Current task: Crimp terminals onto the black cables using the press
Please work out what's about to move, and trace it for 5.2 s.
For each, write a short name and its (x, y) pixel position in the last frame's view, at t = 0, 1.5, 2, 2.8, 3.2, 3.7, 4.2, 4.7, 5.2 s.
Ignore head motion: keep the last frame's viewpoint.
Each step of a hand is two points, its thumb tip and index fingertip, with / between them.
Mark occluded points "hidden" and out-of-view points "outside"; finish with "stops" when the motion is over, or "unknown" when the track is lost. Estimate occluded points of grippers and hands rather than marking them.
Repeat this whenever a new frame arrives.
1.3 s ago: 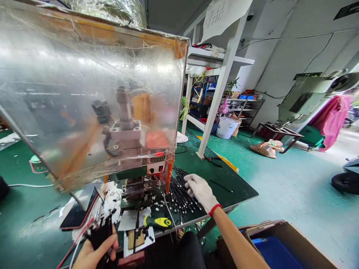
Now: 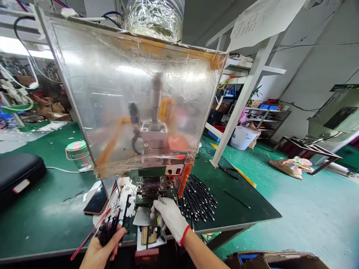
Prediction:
bundle of black cables: (109, 231) (118, 227) (147, 208) (111, 227) (110, 227) (123, 227) (136, 218) (147, 210) (115, 226)
single black cable: (155, 215) (198, 188) hidden hidden hidden hidden hidden hidden hidden
single black cable: hidden hidden hidden (155, 217) (155, 217) (155, 218) (201, 186) hidden hidden
left hand: (123, 228)/(123, 231) (136, 226)/(134, 228) (155, 214)/(151, 220) (126, 224)/(125, 227) (126, 223)/(124, 223) (137, 228)/(136, 228) unknown
right hand: (154, 202)/(152, 211) (203, 185)/(201, 185) (192, 183)/(190, 184) (155, 208)/(155, 215) (153, 205)/(153, 212) (150, 208)/(151, 209) (208, 186)/(206, 188) (209, 197)/(206, 196) (157, 208)/(157, 214)

